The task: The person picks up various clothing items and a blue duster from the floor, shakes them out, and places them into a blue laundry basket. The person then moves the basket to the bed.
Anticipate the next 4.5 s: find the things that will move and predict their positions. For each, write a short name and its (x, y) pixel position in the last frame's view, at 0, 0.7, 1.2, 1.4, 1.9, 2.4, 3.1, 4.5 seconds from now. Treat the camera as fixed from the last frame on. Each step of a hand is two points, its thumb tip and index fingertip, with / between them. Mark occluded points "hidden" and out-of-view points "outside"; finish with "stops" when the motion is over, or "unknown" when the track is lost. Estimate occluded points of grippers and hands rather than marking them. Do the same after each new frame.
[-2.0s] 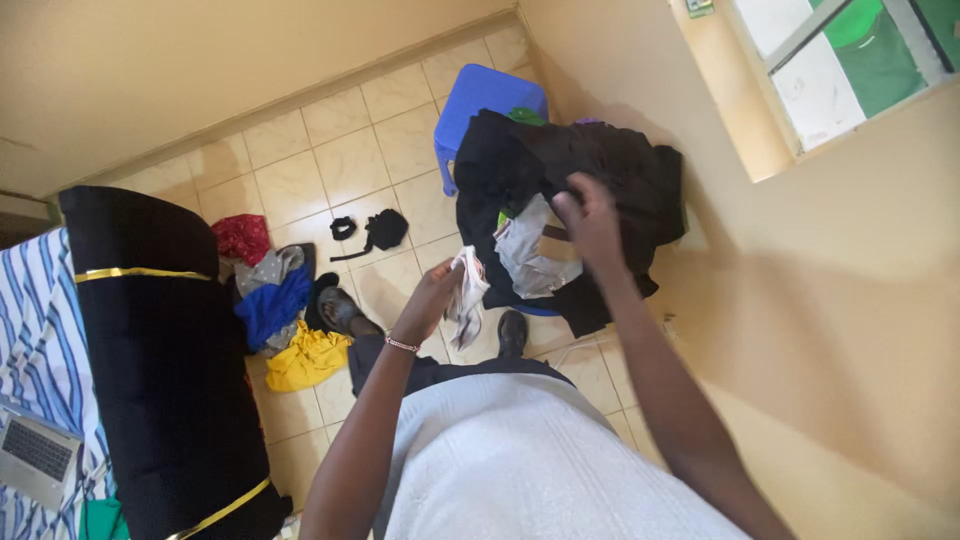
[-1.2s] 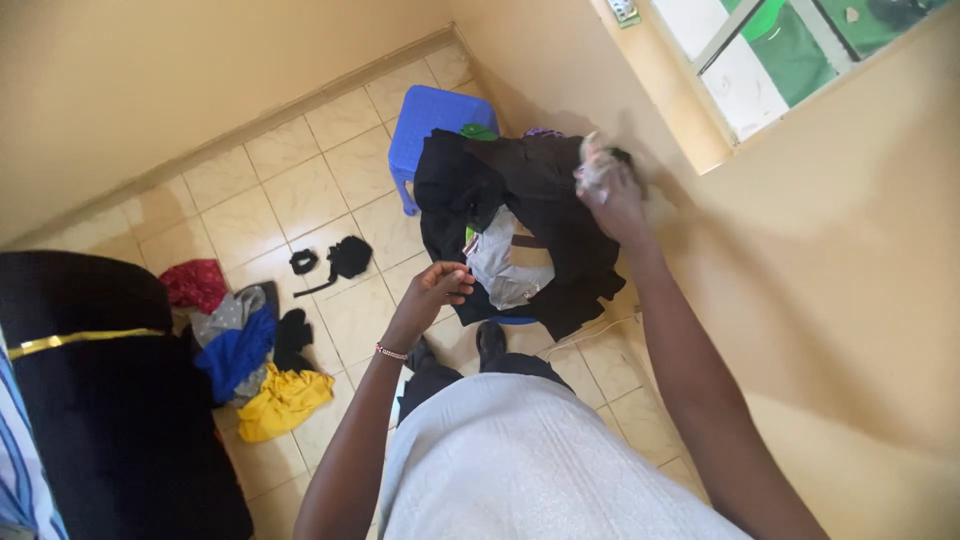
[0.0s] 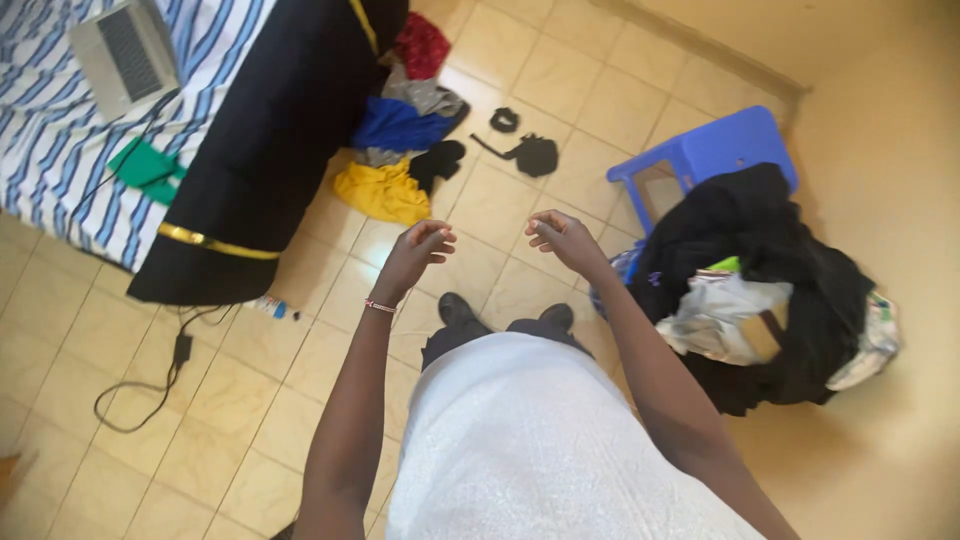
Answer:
black garment with white pattern: hidden hidden hidden hidden hidden (393, 113) (414, 81) (457, 77)
dark grey trousers: (451, 113) (451, 113) (451, 113) (451, 113) (451, 113) (428, 117) (380, 123) (458, 221)
red patterned garment: (422, 45) (422, 45) (422, 45) (422, 45) (417, 88) (413, 123) (481, 115) (524, 175)
black pinstriped garment: hidden hidden hidden hidden hidden hidden (436, 90) (484, 141)
left hand: (442, 231)/(449, 230) (323, 223)/(333, 221) (372, 143)/(377, 149) (401, 168)/(399, 179) (394, 119)/(382, 102) (403, 123)/(400, 108) (419, 95)/(405, 89) (445, 90)/(459, 67)
right hand: (536, 223)/(531, 224) (438, 177)/(437, 181) (444, 114)/(442, 126) (465, 124)/(462, 129) (446, 115)/(448, 120) (432, 115)/(434, 115) (485, 101)/(476, 110) (529, 155)/(528, 141)

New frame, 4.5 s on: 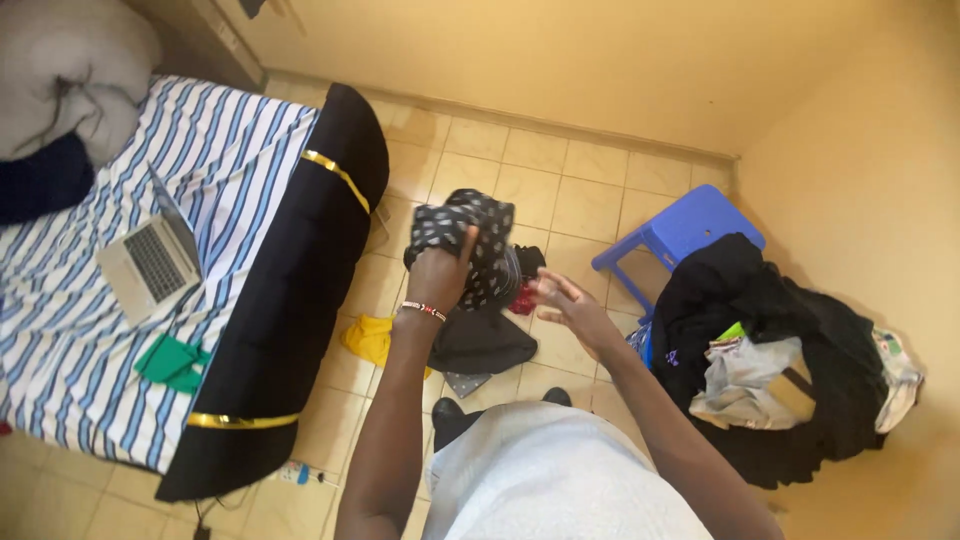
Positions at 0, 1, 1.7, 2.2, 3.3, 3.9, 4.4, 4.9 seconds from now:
black garment with white pattern: (468, 237) (522, 254) (629, 410) (870, 382) (839, 352) stops
dark grey trousers: (480, 342) (460, 330) stops
black pinstriped garment: (502, 282) (471, 268) stops
left hand: (463, 251)/(470, 231) (508, 280)/(510, 259) (635, 367)/(657, 352) (781, 356)/(790, 331) (454, 446)/(444, 436) (374, 425)/(372, 422) (410, 410)/(407, 415) (416, 405)/(414, 408)
right hand: (546, 288)/(538, 273) (538, 237)/(540, 223) (653, 393)/(644, 384) (937, 405)/(941, 399) (524, 405)/(528, 385) (447, 366)/(452, 356) (433, 360)/(438, 361) (435, 345)/(439, 346)

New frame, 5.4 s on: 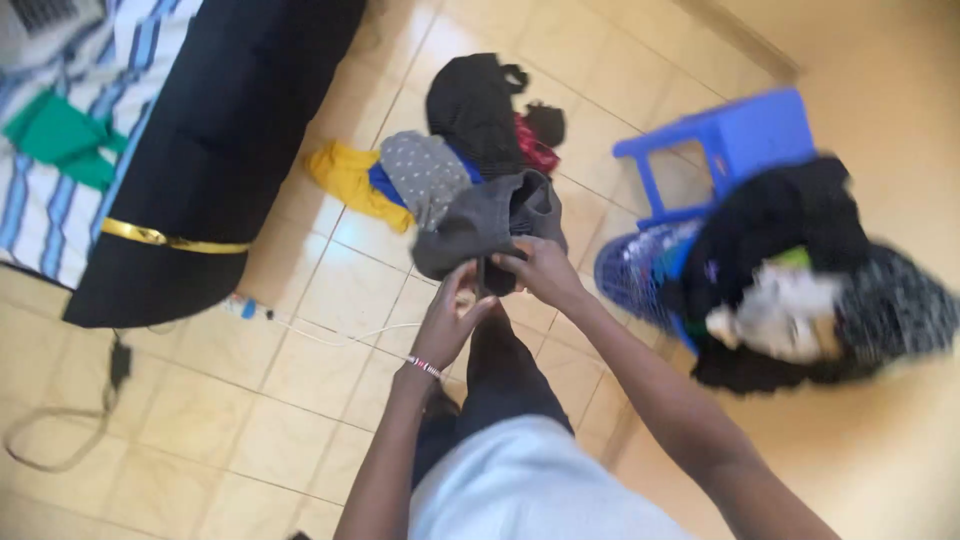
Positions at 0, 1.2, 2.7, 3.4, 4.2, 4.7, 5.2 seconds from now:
dark grey trousers: (487, 225) (640, 529) outside outside outside outside (864, 316)
left hand: (491, 302)/(471, 264) (523, 490)/(540, 467) (130, 515)/(157, 389) (479, 523)/(496, 439) outside/(827, 512) (862, 363)/(858, 308) (718, 343)/(736, 308)
right hand: (502, 263)/(500, 255) (767, 522)/(760, 497) outside outside outside outside (860, 299)/(903, 300)

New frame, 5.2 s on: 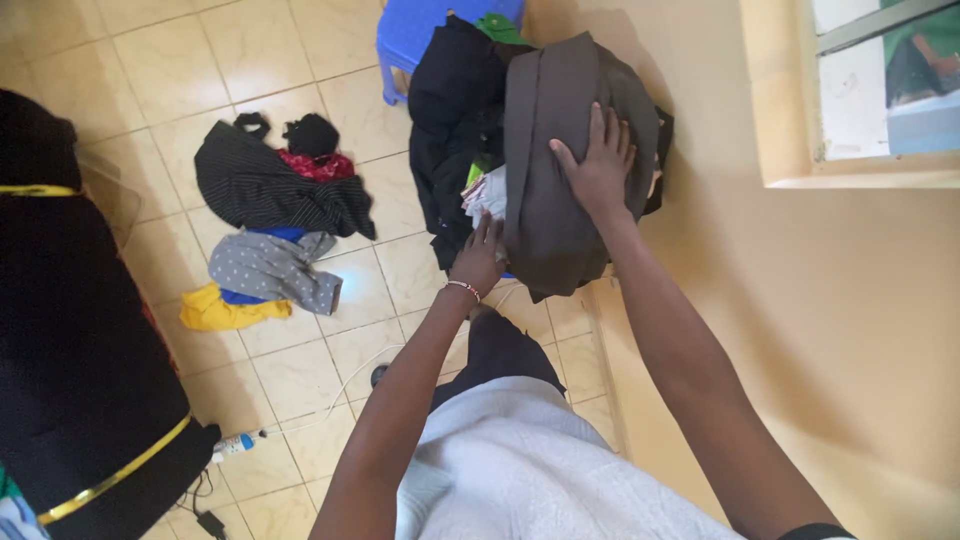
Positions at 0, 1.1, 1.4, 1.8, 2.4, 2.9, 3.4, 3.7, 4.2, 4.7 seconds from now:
dark grey trousers: (570, 158) (550, 267) stops
grey pants with white hearts: (273, 270) (273, 270) (273, 270) (273, 270) (267, 279) (156, 360) outside outside outside outside
blue fringed cloth: (243, 297) (243, 297) (243, 297) (271, 279) (312, 252) (244, 307) (65, 374) (145, 454) (244, 400) (46, 462)
left hand: (501, 264)/(495, 221) (214, 517)/(214, 506) (206, 501)/(210, 493) (266, 415)/(270, 417) (217, 309)/(226, 311) (164, 359)/(177, 365) outside (48, 535)/(65, 508) outside outside
right hand: (553, 146)/(599, 106) (245, 425)/(250, 403) (250, 374)/(259, 359) (300, 295)/(299, 294) (282, 275)/(281, 278) (147, 374)/(171, 380) outside outside (144, 524)/(151, 509) outside

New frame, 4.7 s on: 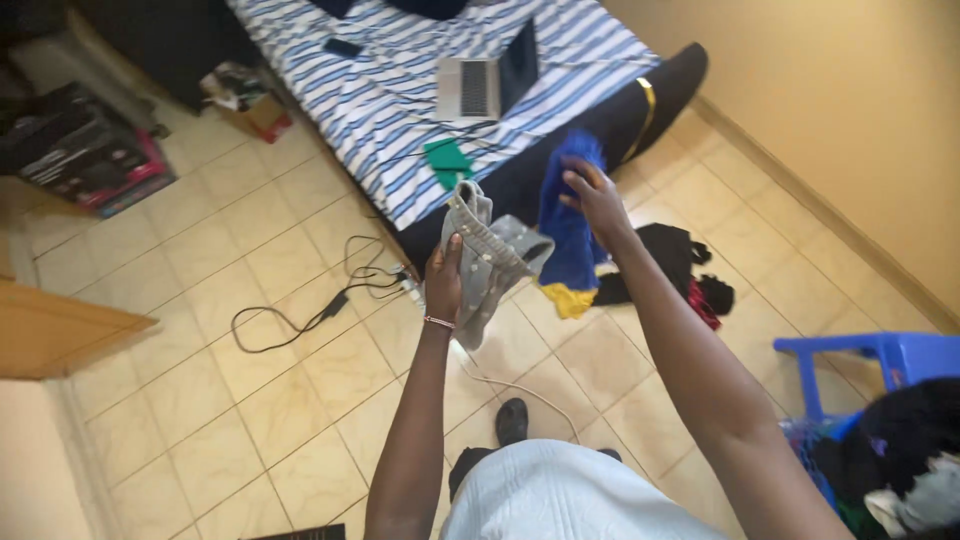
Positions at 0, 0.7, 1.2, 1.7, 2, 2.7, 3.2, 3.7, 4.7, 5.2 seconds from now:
grey pants with white hearts: (487, 258) (606, 231) (898, 310) (906, 320) (939, 297) outside (781, 402) outside outside outside
blue fringed cloth: (570, 210) (470, 220) stops
left hand: (456, 237)/(470, 235) (566, 269)/(521, 195) (690, 214)/(684, 204) (772, 263)/(743, 269) (785, 289)/(768, 288) (780, 216)/(786, 192) (684, 255)/(695, 269) (776, 441)/(782, 442) (737, 308)/(732, 282) (481, 394)/(469, 383)
right hand: (569, 178)/(570, 165) (593, 187)/(602, 174) outside (883, 360)/(880, 374) (804, 319)/(818, 324) outside/(906, 319) (890, 440)/(797, 353) outside/(892, 508) outside (619, 344)/(612, 323)

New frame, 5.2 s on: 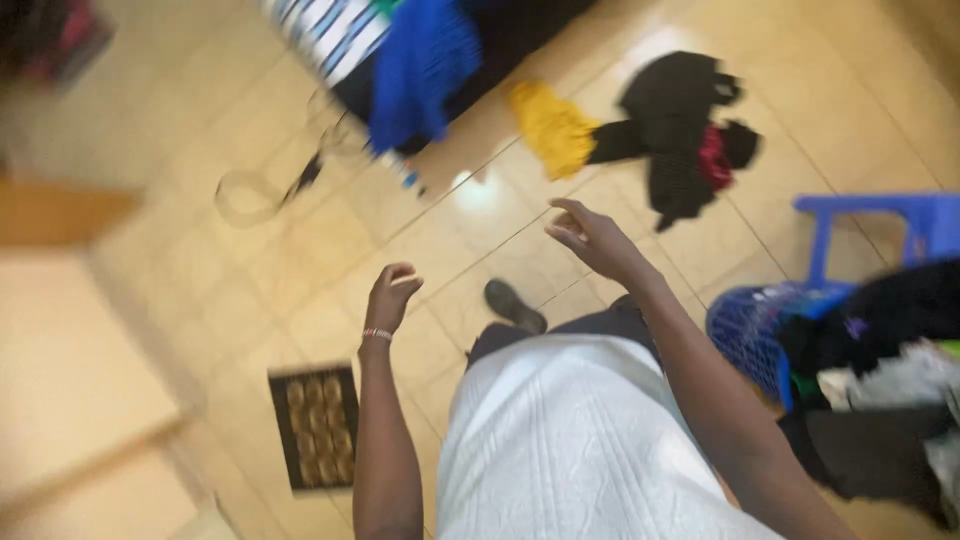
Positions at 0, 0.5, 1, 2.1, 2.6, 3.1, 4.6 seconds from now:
blue fringed cloth: (420, 67) (420, 67) (401, 30) outside outside outside (168, 168)
left hand: (421, 284)/(411, 272) (276, 323)/(279, 321) (172, 239)/(181, 241) outside outside outside (163, 139)/(187, 145)
right hand: (556, 235)/(556, 208) (401, 135)/(405, 134) (392, 44)/(393, 51) outside outside outside (81, 160)/(137, 162)

